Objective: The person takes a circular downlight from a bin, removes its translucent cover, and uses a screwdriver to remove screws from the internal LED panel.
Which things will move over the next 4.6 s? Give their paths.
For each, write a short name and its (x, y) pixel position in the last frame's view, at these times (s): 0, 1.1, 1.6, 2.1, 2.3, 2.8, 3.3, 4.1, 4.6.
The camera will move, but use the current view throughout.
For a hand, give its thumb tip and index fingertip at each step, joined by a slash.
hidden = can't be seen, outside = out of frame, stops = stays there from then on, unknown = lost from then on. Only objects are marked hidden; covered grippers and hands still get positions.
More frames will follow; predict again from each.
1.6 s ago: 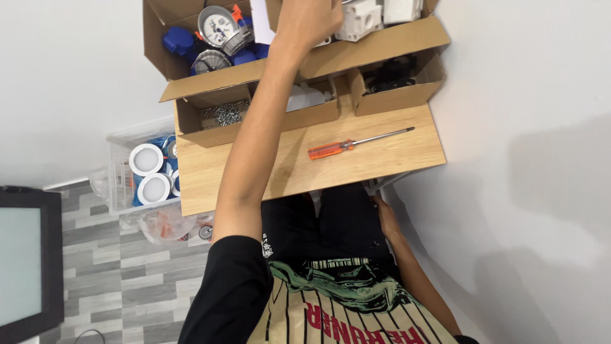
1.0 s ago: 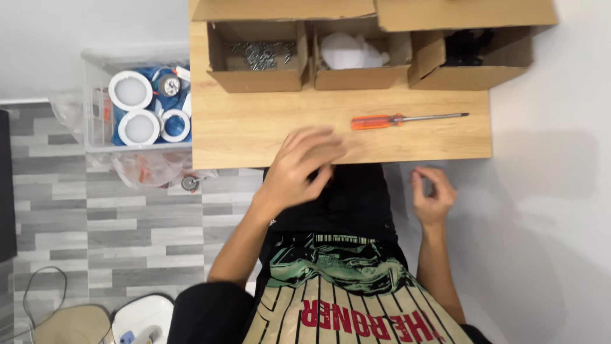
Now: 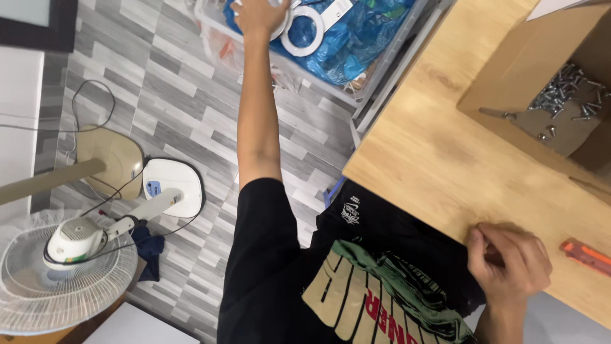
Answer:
grey downlight housing with LED panel: (267, 14) (324, 146) (497, 290) (542, 287) (542, 289) (538, 279) (564, 284) (528, 283) (522, 277)
white downlight trim ring: (267, 14) (302, 149) (473, 288) (512, 281) (519, 277) (493, 249) (484, 206) (512, 234) (512, 234)
translucent round diffuser disc: hidden hidden (450, 257) (490, 261) (498, 261) (483, 237) (468, 189) (517, 241) (517, 241)
orange-handled screwdriver: (592, 258) (592, 258) (592, 258) (592, 258) (592, 258) (592, 258) (592, 258) (592, 258) outside
left hand: outside (264, 189)/(289, 142) outside outside/(577, 314) outside/(572, 287) (477, 285)/(527, 228) (423, 212)/(451, 159) (526, 336)/(563, 280) (520, 320)/(558, 274)
right hand: (481, 227)/(485, 234) (469, 254)/(482, 246) (503, 334)/(492, 256) (520, 314)/(528, 253) (533, 335)/(555, 255) (562, 339)/(577, 258) outside/(592, 258) (604, 321)/(582, 291) outside

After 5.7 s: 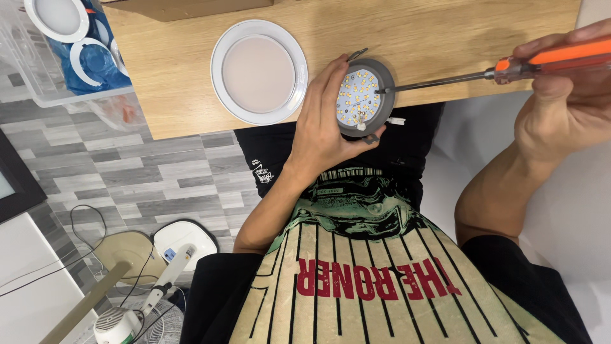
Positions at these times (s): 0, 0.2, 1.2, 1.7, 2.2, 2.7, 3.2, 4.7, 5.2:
orange-handled screwdriver: (506, 71) (507, 71) (482, 93) (481, 88) (486, 75) (486, 43) (476, 52) (481, 79) (470, 103)
right hand: (556, 57)/(573, 32) (553, 57)/(575, 31) (475, 108)/(512, 74) (468, 90)/(532, 58) (518, 77)/(534, 33) (544, 23)/(538, 2) (522, 45)/(520, 11) (530, 90)/(532, 37) (505, 114)/(509, 69)

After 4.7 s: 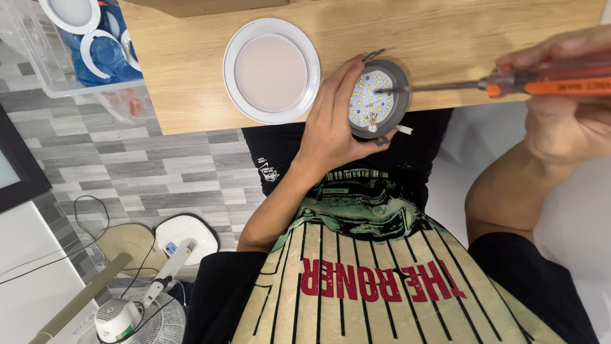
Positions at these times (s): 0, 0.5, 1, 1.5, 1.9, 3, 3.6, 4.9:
orange-handled screwdriver: (498, 85) (484, 109) (465, 125) (460, 125) (474, 113) (461, 100) (455, 108) (431, 118)
right hand: (547, 98)/(552, 43) (520, 121)/(525, 75) (485, 143)/(497, 116) (483, 143)/(493, 112) (511, 121)/(531, 94) (497, 101)/(502, 70) (506, 114)/(519, 70) (445, 146)/(468, 103)

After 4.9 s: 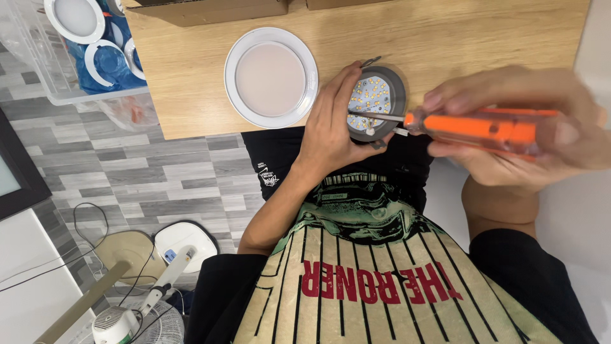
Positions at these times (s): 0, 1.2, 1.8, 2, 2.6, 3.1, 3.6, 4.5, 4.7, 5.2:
grey downlight housing with LED panel: (373, 103) (371, 115) (379, 120) (384, 126) (384, 127) (391, 133) (372, 127) (382, 147) (356, 135) hidden
orange-handled screwdriver: (422, 121) (453, 80) (453, 88) (460, 82) (460, 79) (466, 76) (446, 102) (428, 136) (441, 98) (450, 50)
left hand: (395, 135)/(360, 77) (385, 161)/(354, 85) (372, 173)/(358, 99) (374, 178)/(362, 106) (374, 185)/(363, 104) (372, 186)/(366, 116) (365, 162)/(360, 101) (371, 195)/(381, 107) (344, 187)/(351, 101) unknown
right hand: (436, 149)/(457, 107) (410, 90)/(416, 55) (408, 78)/(416, 83) (417, 70)/(421, 78) (413, 76)/(420, 77) (426, 65)/(424, 80) (402, 112)/(403, 85) (402, 159)/(394, 100) (417, 111)/(415, 58) (388, 21)/(398, 4)

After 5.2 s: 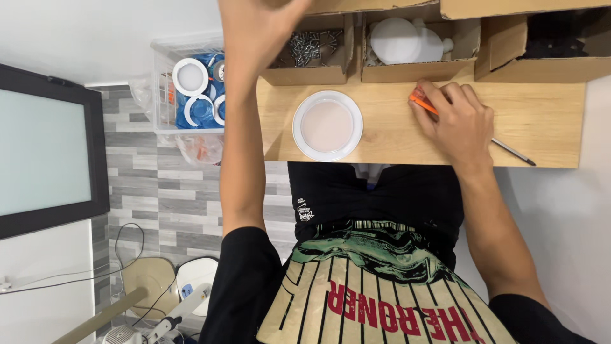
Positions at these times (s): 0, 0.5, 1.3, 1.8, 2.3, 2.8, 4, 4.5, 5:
white downlight trim ring: (327, 126) (327, 126) (333, 125) (368, 146) (386, 150) (405, 157) (408, 158) (405, 148) (392, 123)
translucent round diffuser disc: (327, 127) (327, 127) (333, 127) (360, 150) (377, 123) outside (403, 40) stops
right hand: (417, 102)/(425, 92) (422, 103)/(422, 91) (397, 134)/(405, 117) (391, 155)/(370, 148) (420, 154)/(381, 151) (439, 164)/(402, 163) (431, 180)/(411, 163) (433, 156)/(434, 139) (423, 153)/(434, 137)

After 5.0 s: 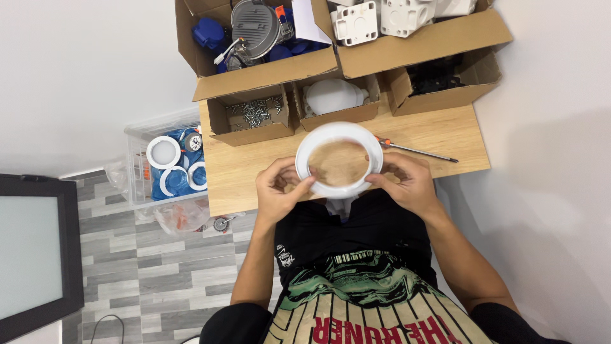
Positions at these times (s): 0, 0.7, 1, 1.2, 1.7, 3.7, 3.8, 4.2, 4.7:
white downlight trim ring: (339, 160) (348, 137) (360, 6) (360, 5) (361, 1) hidden hidden hidden hidden
round white-rimmed downlight: (163, 153) (163, 153) (163, 153) (163, 153) (163, 153) hidden (152, 159) (113, 200) (208, 283)
left hand: (317, 184)/(306, 164) (312, 173)/(303, 158) (322, 178)/(321, 171) stops
right hand: (367, 179)/(372, 164) (388, 145)/(380, 148) (428, 5)/(408, 12) unknown

